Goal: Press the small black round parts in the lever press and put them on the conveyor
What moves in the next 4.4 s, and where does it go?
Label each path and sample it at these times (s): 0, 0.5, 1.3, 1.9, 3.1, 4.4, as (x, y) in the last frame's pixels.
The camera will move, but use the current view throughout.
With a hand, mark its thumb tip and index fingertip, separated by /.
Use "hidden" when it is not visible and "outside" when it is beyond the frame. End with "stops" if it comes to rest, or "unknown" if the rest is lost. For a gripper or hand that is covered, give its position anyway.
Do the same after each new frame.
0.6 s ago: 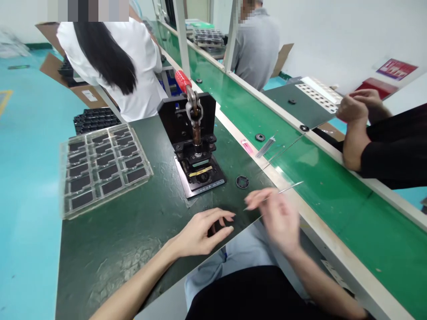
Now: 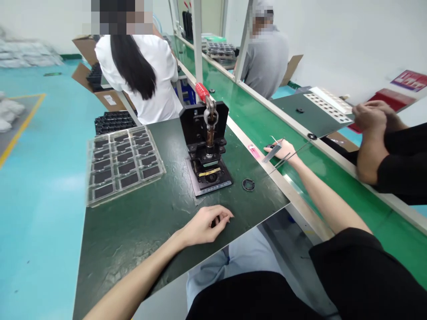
thin metal stick: (276, 142) (325, 176) (257, 164) (233, 166) (240, 190) (238, 187)
black round part: (268, 148) (309, 185) (219, 209) (218, 208) (222, 206) (222, 206)
left hand: (228, 219)/(233, 220) (228, 220)/(235, 220) (226, 213)/(229, 199) (228, 212)/(225, 199) stops
right hand: (261, 150)/(270, 150) (304, 183)/(319, 186) (257, 170)/(247, 171) (221, 169)/(218, 172) (231, 193)/(235, 201) (229, 192)/(233, 201)

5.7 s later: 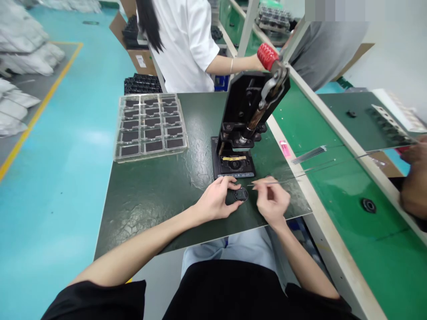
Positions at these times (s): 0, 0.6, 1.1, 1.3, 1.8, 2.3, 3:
thin metal stick: (266, 182) (269, 192) (271, 207) (274, 202) (274, 188) (261, 186) (258, 183)
left hand: (240, 202)/(238, 187) (255, 213)/(258, 202) (253, 216)/(253, 223) (251, 212)/(253, 218) (243, 205)/(239, 185) (243, 205)/(238, 186) (240, 204)/(236, 184)
right hand: (259, 181)/(254, 187) (266, 194)/(269, 181) (259, 209)/(254, 202) (263, 205)/(260, 206) (261, 187)/(258, 188) (250, 188)/(246, 192) (248, 185)/(247, 193)

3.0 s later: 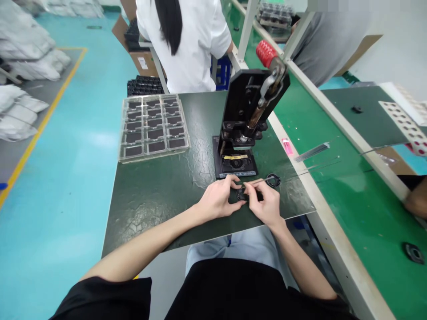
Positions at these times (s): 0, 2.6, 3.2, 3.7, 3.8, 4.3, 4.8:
thin metal stick: (260, 181) hidden (242, 154) (373, 179) (374, 176) (379, 161) (279, 183)
black round part: (240, 194) (237, 160) (238, 163) (354, 177) (355, 172) (361, 148) (361, 148)
left hand: (242, 202)/(238, 183) (233, 171)/(217, 156) (230, 172)/(215, 157) (246, 199)/(262, 188) (248, 208)/(268, 193) (243, 205)/(257, 190) (243, 205)/(254, 193)

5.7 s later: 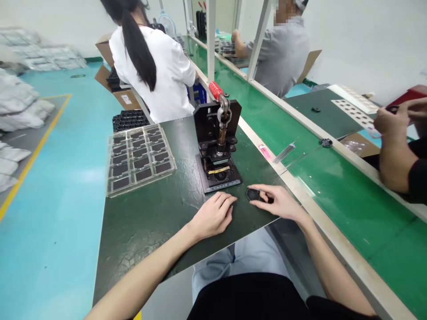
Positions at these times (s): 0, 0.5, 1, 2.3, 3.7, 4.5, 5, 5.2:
thin metal stick: (264, 195) (279, 172) (241, 168) (241, 194) (263, 191) (248, 193) (268, 188) (289, 213)
black round part: (253, 194) (235, 208) (233, 208) (230, 207) (235, 205) (233, 206) (232, 203) (232, 202)
orange stick: hidden hidden hidden hidden hidden (285, 185) (275, 177) (277, 178)
left hand: (232, 209)/(239, 200) (239, 215)/(239, 199) (242, 217)/(238, 199) (239, 215)/(232, 193) (240, 215)/(232, 194) (239, 215)/(232, 194) (235, 211)/(228, 194) (234, 210)/(227, 193)
right hand: (249, 200)/(246, 188) (270, 173)/(258, 174) (238, 169)/(232, 172) (237, 198)/(235, 205) (249, 195)/(247, 199) (239, 198)/(237, 204) (250, 190)/(244, 192) (275, 192)/(269, 187)

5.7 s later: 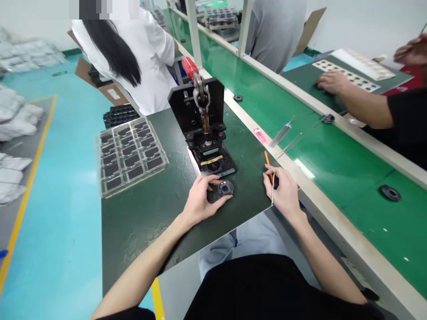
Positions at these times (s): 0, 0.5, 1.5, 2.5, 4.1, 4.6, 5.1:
thin metal stick: (273, 188) (284, 202) (284, 185) (242, 212) hidden (184, 203) (188, 209)
black round part: (225, 188) (213, 164) (209, 165) (213, 168) stops
orange stick: (270, 168) (274, 176) (275, 158) (208, 209) hidden hidden hidden
left hand: (228, 195)/(219, 179) (217, 168)/(206, 162) (208, 167)/(206, 160) (247, 184)/(248, 183) unknown
right hand: (265, 176)/(264, 176) (280, 185)/(280, 188) (286, 163)/(285, 172) (237, 185)/(232, 186) unknown

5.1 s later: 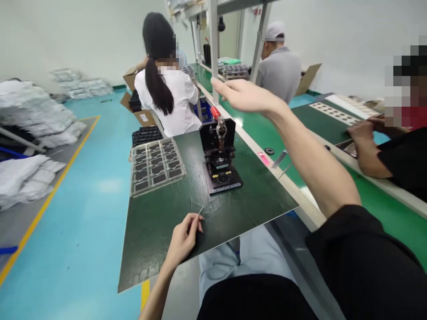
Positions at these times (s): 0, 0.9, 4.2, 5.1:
black round part: (269, 151) hidden (301, 185) (246, 201)
press lever with red handle: (216, 113) (228, 147) (215, 111) (215, 111)
left hand: (199, 217)/(202, 221) (200, 219)/(203, 222) (197, 215)/(192, 221) (203, 213)/(206, 217)
right hand: (252, 86)/(247, 106) (228, 152)/(224, 151) (298, 186)/(294, 180) (248, 199)/(244, 194)

